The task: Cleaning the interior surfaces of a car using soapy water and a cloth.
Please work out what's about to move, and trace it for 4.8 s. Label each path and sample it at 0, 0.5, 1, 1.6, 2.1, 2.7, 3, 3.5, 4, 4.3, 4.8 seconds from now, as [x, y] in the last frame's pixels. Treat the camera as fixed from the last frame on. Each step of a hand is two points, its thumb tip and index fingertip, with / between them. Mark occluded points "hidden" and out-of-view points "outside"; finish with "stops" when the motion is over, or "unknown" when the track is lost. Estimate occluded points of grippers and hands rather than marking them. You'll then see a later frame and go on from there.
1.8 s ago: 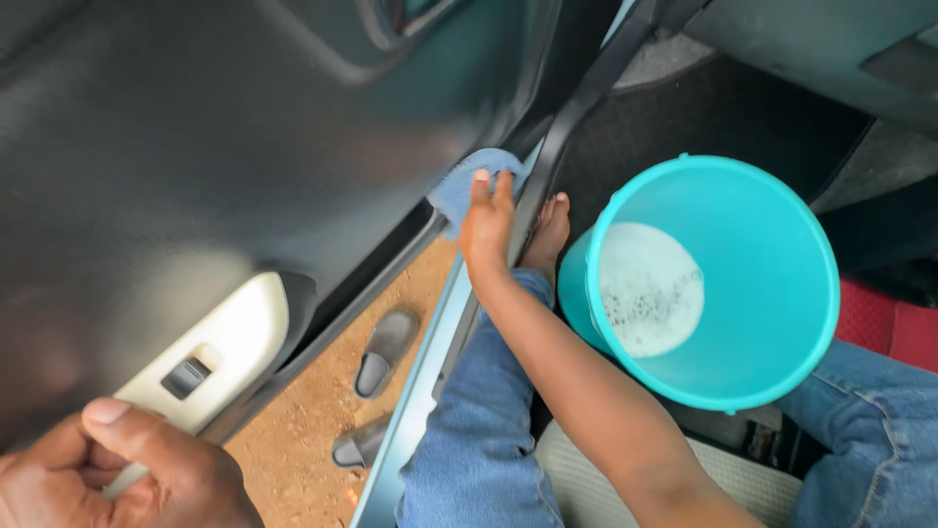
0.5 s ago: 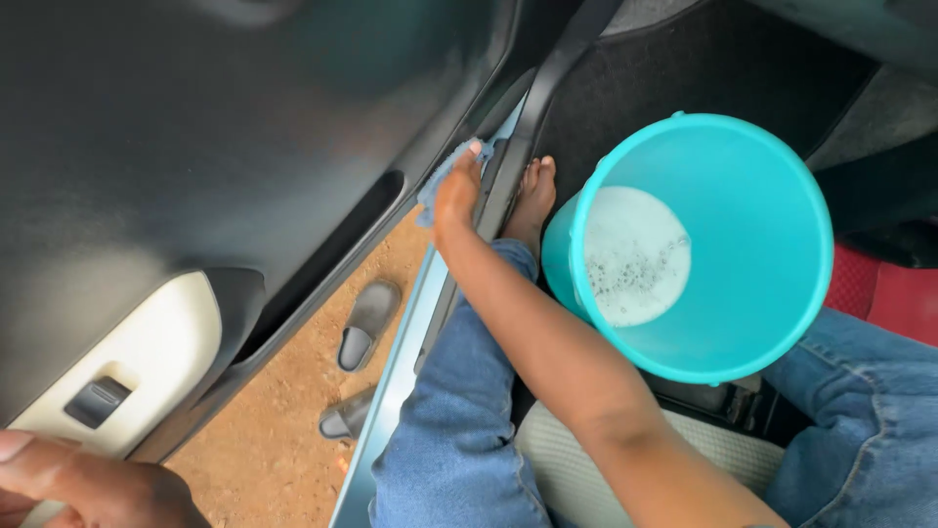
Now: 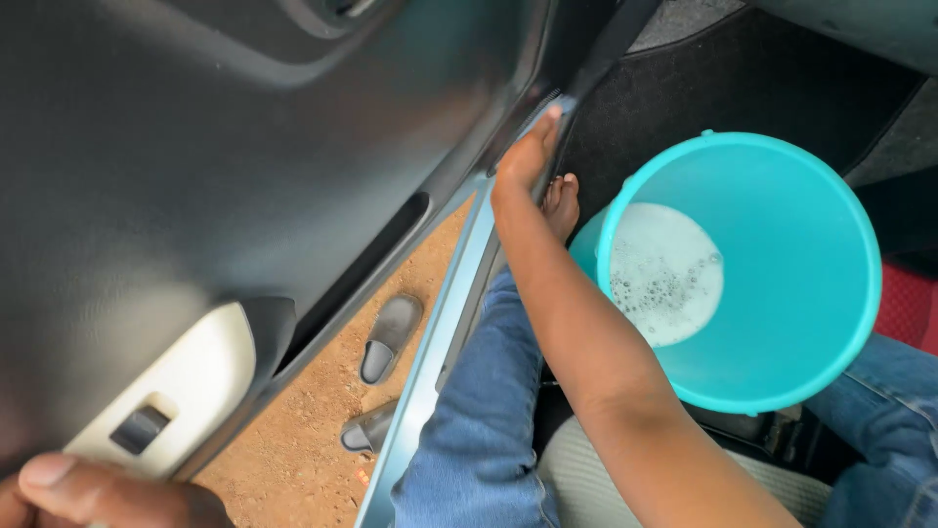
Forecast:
blue cleaning cloth: [456, 208] [455, 235] [694, 244] [668, 239] [672, 287] [684, 257] [651, 288] [662, 260] [722, 294] [747, 291] [753, 259]
car door with cream armrest panel: [139, 227] [77, 250] [256, 258] stops
left hand: [93, 467]/[98, 459] [67, 462]/[94, 470] [464, 385]/[459, 384] [647, 248]/[638, 227] [657, 258]/[650, 239] [666, 303]/[663, 292] [674, 303]/[672, 295] [703, 309]/[697, 300] [676, 229]/[711, 254] [715, 226]/[735, 246] [649, 209]/[651, 197]
right hand: [554, 113]/[548, 112] [517, 167]/[475, 182] [678, 242]/[678, 193] [682, 262]/[689, 216] [670, 308]/[665, 273] [684, 241]/[686, 221] [659, 287]/[643, 257] [670, 290]/[662, 274] [786, 332]/[756, 326] [817, 322]/[801, 312] [779, 220]/[747, 212]

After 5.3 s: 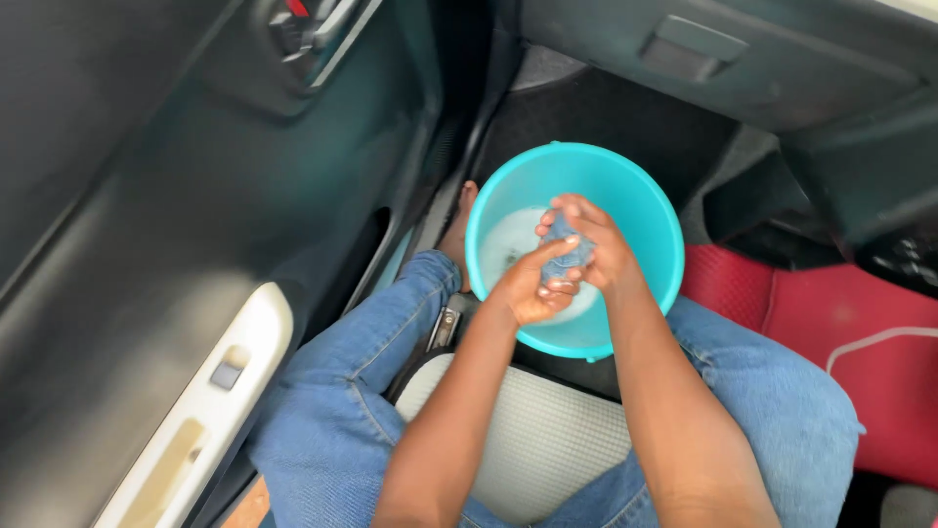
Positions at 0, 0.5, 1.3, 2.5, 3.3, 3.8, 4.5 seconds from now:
blue cleaning cloth: [564, 249] [525, 247] [536, 233] [557, 259] [542, 254] [564, 227] [615, 209]
left hand: [520, 259]/[509, 220] [546, 274]/[544, 279] [552, 254]/[558, 256] [577, 293]/[558, 296] [565, 280]/[531, 254] [543, 238]/[552, 235] [588, 263]/[570, 223]
right hand: [572, 208]/[548, 203] [512, 220]/[501, 210] [553, 191]/[524, 184] [549, 219]/[546, 229] [523, 241]/[545, 228] [572, 221]/[573, 209] [635, 166]/[643, 164]

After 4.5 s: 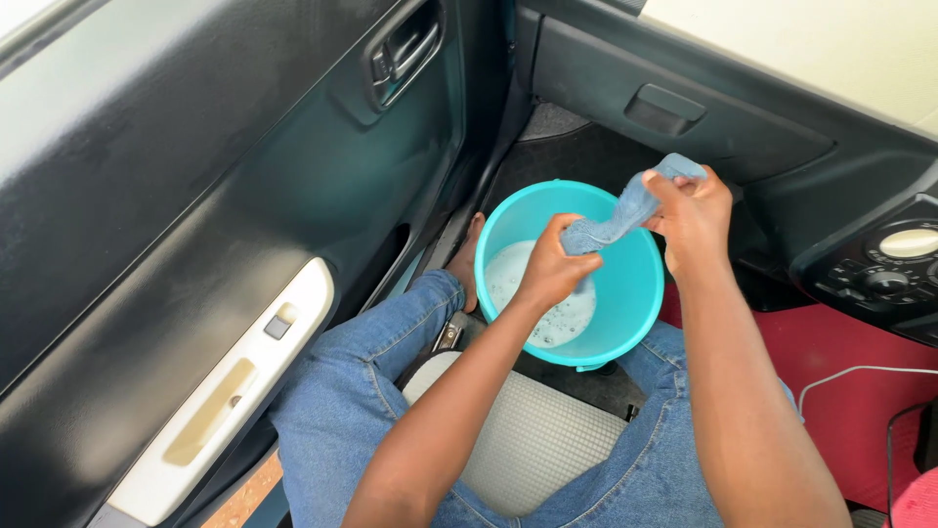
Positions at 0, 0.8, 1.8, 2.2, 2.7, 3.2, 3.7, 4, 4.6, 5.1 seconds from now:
blue cleaning cloth: [627, 210] [586, 267] [546, 251] [609, 203] [557, 221] [297, 226] [243, 296] [250, 295] [245, 302] [292, 251]
car door with cream armrest panel: [198, 245] [198, 245] [198, 245] [198, 245] [208, 236] [189, 251] [167, 249] [166, 240] [163, 237] [159, 231]
left hand: [600, 255]/[586, 222] [570, 240]/[570, 233] [536, 215]/[528, 200] [420, 230]/[416, 216] [165, 399]/[168, 396] [127, 387]/[161, 410] [112, 387]/[138, 403] [74, 413]/[91, 406] [63, 410]/[98, 405] [64, 408]/[98, 405]
right hand: [648, 173]/[654, 173] [574, 257]/[566, 237] [546, 284]/[546, 228] [627, 183]/[608, 174] [594, 165]/[559, 173] [300, 244]/[308, 198] [268, 336]/[215, 333] [282, 310]/[228, 308] [280, 318]/[233, 292] [309, 277]/[279, 257]

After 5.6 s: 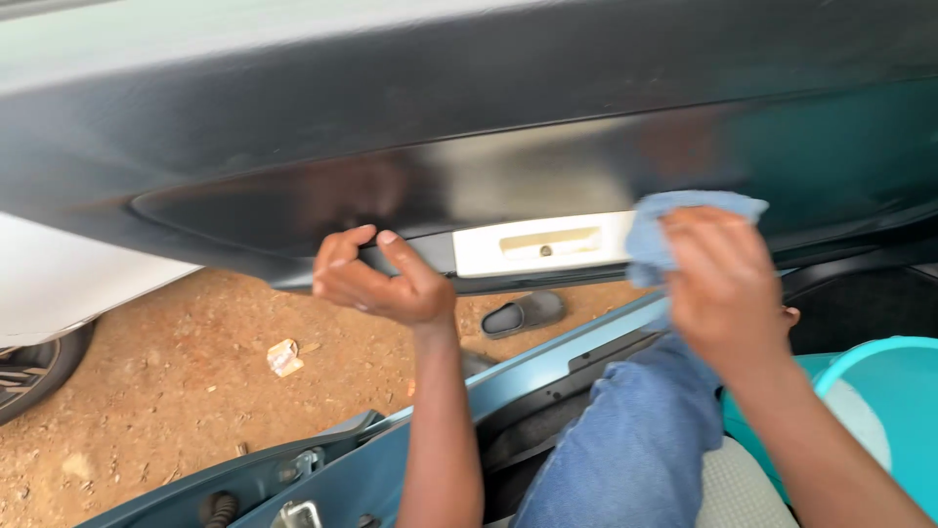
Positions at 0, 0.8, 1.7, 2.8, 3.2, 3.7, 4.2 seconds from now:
blue cleaning cloth: [677, 227] [647, 243] [533, 263] [699, 290] [718, 247] [702, 255] [815, 261]
car door with cream armrest panel: [586, 125] [569, 124] [576, 133] [620, 122] [611, 129] [613, 120] [617, 119]
left hand: [381, 229]/[367, 234] [385, 254]/[393, 237] [395, 252]/[401, 237] [403, 252]/[411, 240] [399, 256]/[413, 245] stops
right hand: [665, 272]/[646, 231] [601, 256]/[572, 223] [558, 279]/[518, 243] [725, 267]/[736, 244] [713, 270]/[728, 238] [678, 285]/[703, 237] [812, 245]/[852, 205]

